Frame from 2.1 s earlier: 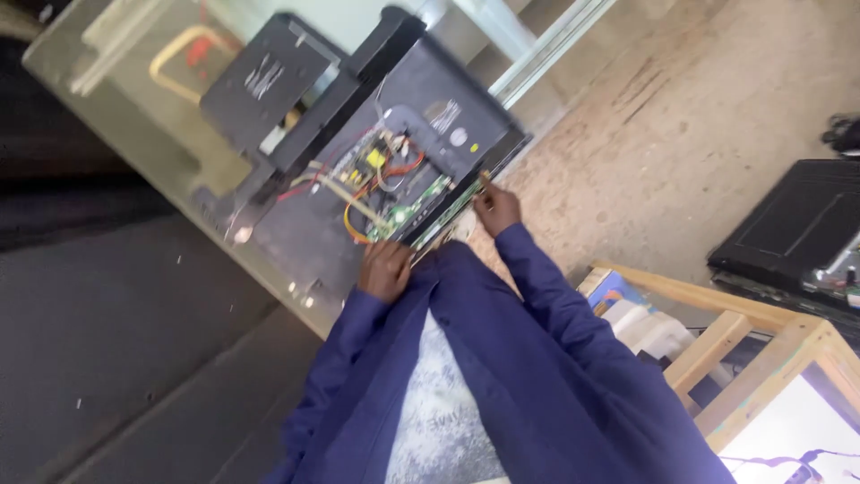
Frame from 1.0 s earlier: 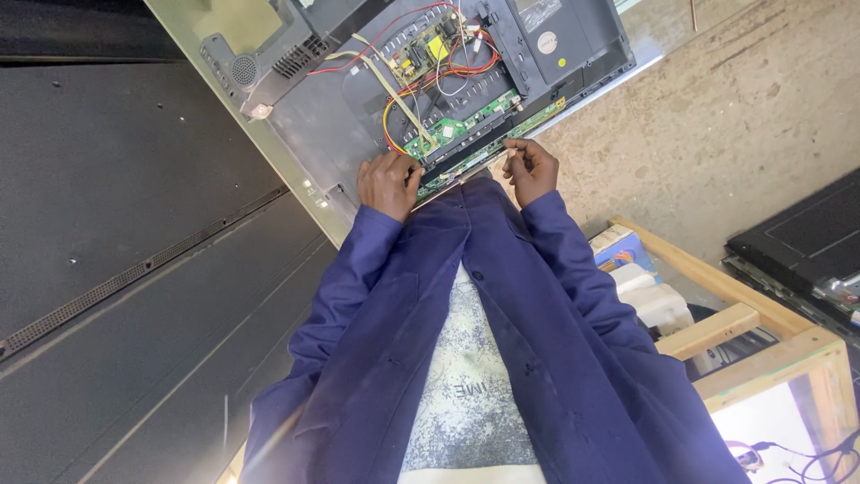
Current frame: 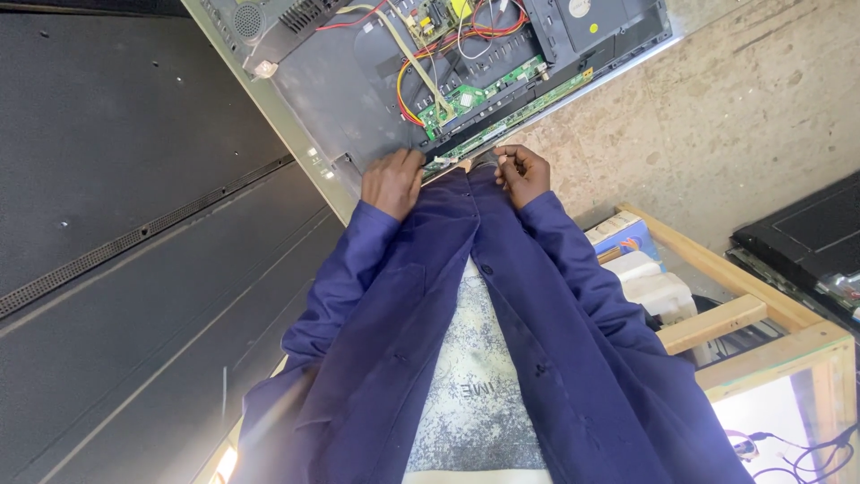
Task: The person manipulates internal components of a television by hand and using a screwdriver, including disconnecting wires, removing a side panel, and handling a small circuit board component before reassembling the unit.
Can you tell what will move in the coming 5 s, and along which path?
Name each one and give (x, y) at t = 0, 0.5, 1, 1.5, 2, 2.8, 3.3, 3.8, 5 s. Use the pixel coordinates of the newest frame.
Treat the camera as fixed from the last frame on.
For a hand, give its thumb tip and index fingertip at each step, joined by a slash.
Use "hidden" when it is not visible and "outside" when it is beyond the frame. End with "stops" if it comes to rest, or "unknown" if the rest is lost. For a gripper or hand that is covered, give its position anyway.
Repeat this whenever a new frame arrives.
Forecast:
left hand: (422, 172)/(420, 164) (387, 163)/(380, 150) (413, 178)/(387, 152) (406, 183)/(389, 157) (408, 176)/(389, 156) (420, 153)/(400, 164) (472, 146)/(460, 153) (532, 134)/(518, 133) (534, 141)/(524, 140)
right hand: (502, 159)/(496, 151) (469, 173)/(462, 157) (453, 184)/(434, 161) (454, 185)/(436, 160) (490, 165)/(483, 127) (704, 41)/(702, 30) outside outside (716, 17)/(726, 19)

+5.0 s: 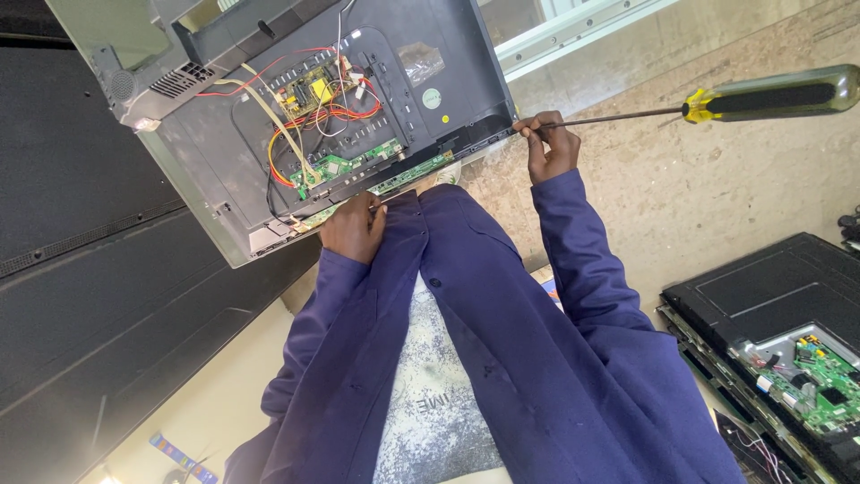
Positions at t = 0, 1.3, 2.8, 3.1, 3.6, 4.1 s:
long screwdriver with black and yellow handle: (685, 112) (626, 172) (709, 124) (727, 116) (548, 57) (529, 59)
left hand: (384, 210)/(376, 207) (650, 237)/(635, 133) (371, 205)/(366, 182) (382, 208)/(384, 193) (355, 219)/(357, 207) (329, 261)/(331, 250)
right hand: (525, 124)/(530, 128) (499, 122)/(501, 119) (540, 133)/(539, 129) (547, 129)/(532, 123) (514, 134)/(515, 127) (514, 131)/(514, 128)

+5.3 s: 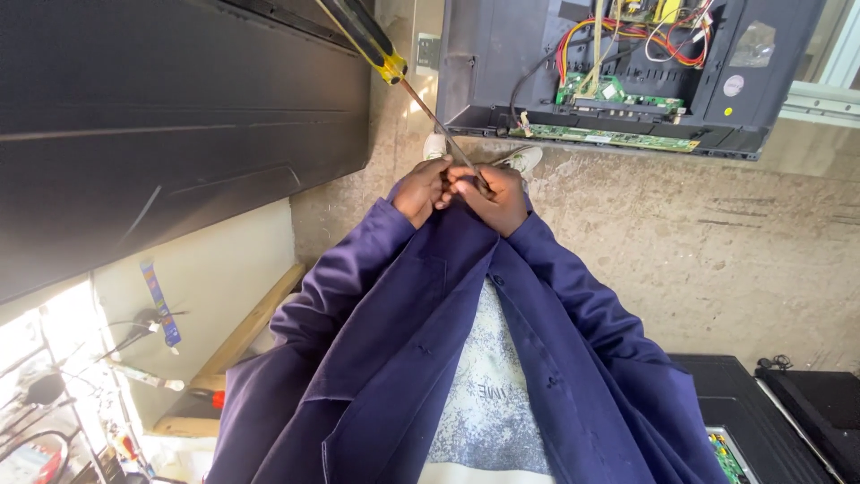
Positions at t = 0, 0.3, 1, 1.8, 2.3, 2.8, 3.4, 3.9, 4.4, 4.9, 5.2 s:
long screwdriver with black and yellow handle: (400, 78) (612, 99) (541, 150) (484, 160) (416, 171) (425, 164) (440, 162) (612, 181) (813, 258) (834, 293) (858, 306)
left hand: (455, 152)/(463, 171) (414, 149)/(423, 136) (438, 137)/(428, 130) (439, 139)/(432, 149) (438, 138)/(426, 146) (439, 135)/(432, 139) (440, 129)/(440, 126) (437, 131)/(436, 128) (411, 214)/(407, 228) (396, 227)/(409, 207) (404, 214)/(410, 191)
right hand: (453, 183)/(451, 172) (499, 148)/(494, 142) (454, 138)/(452, 144) (439, 133)/(449, 138) (444, 152)/(436, 144) (438, 145)/(444, 147) (452, 148)/(449, 146) (503, 153)/(500, 150) (617, 196)/(616, 195) (648, 204)/(644, 204) (668, 215)/(665, 214)

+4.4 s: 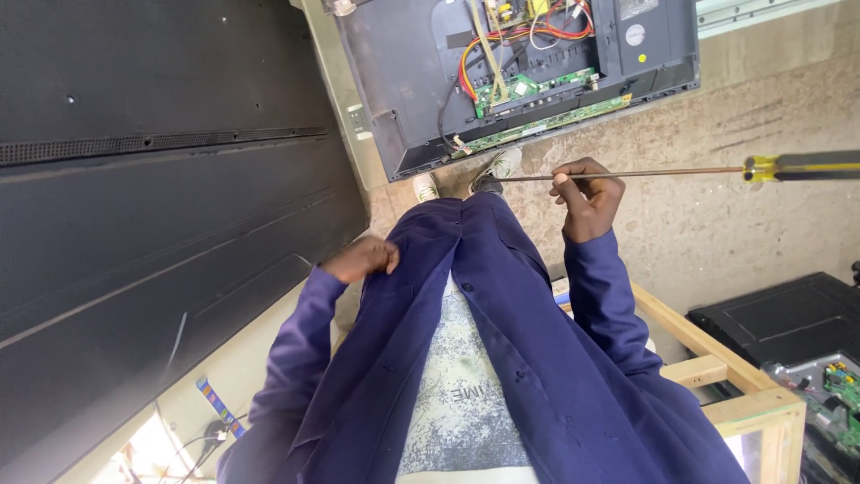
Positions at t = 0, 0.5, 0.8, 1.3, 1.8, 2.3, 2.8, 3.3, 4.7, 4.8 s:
long screwdriver with black and yellow handle: (726, 169) (757, 194) (782, 197) outside outside outside outside stops
beige ribbon cable: (486, 51) (486, 51) (486, 51) (486, 51) (486, 51) (486, 51) (483, 20) (479, 24) (487, 8) (483, 5)
left hand: (390, 259)/(391, 272) (387, 274)/(394, 252) (393, 259)/(391, 237) (431, 238)/(429, 232) (479, 171)/(474, 180) (499, 107)/(484, 86) (503, 103)/(492, 86) (501, 105)/(490, 91) stops
right hand: (555, 175)/(555, 174) (587, 171)/(584, 172) (610, 174)/(608, 173) (779, 98)/(789, 87) (791, 1)/outside outside (517, 97)/(510, 78) (508, 94)/(506, 88) (495, 64)/(516, 76) (492, 69)/(514, 74)

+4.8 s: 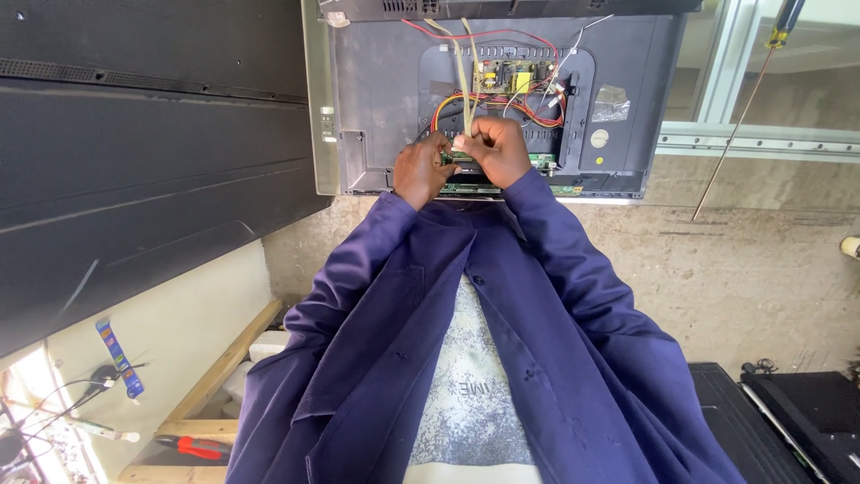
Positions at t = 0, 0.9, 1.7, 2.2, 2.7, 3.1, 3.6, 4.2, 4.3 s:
black plastic TV side panel with speaker grille: (497, 8) outside outside (370, 43) (363, 78) (396, 95) (374, 92) (330, 80) (326, 87)
beige ribbon cable: (464, 78) (474, 88) (472, 97) (444, 98) (433, 114) (438, 125) (429, 125) (408, 136) (405, 142)
red and white wire pair: (486, 31) (486, 31) (486, 31) (486, 31) (454, 108) (459, 106) (480, 113) (464, 105) (444, 89)
left hand: (455, 169)/(449, 152) (398, 28)/outside (399, 64)/outside (350, 136)/(329, 103) (347, 170)/(328, 148) (354, 196)/(345, 165) (353, 193)/(332, 164) (324, 196)/(303, 172) (325, 205)/(304, 178)
right hand: (456, 138)/(475, 149) (487, 153)/(482, 151) (505, 190)/(501, 176) (496, 194)/(493, 177) (554, 142)/(555, 128) (565, 97)/(567, 97) (584, 132)/(574, 128) (620, 149)/(607, 118) (590, 137)/(585, 97)

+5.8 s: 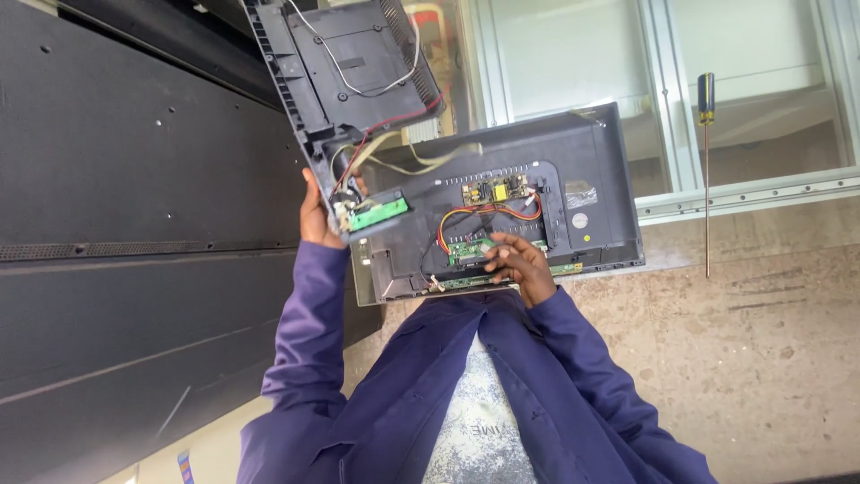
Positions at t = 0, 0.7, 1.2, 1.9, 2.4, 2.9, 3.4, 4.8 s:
black plastic TV side panel with speaker grille: (343, 94) (406, 20) (420, 42) hidden hidden hidden hidden hidden
beige ribbon cable: (403, 155) (465, 42) hidden hidden hidden hidden hidden hidden
red and white wire pair: (396, 121) (460, 1) (371, 19) hidden hidden hidden hidden hidden
left hand: (308, 171)/(349, 167) (424, 70)/(447, 61) (488, 65)/(502, 68) (451, 174)/(458, 169) (381, 287)/(383, 279) (401, 299)/(412, 303) (401, 294)/(414, 303) (395, 306)/(394, 299)
right hand: (502, 253)/(493, 237) (533, 280)/(527, 267) (546, 287)/(540, 278) (593, 238)/(585, 221) (592, 212)/(582, 183) (577, 279)/(569, 288) (557, 273)/(547, 286) (564, 287)/(561, 295)

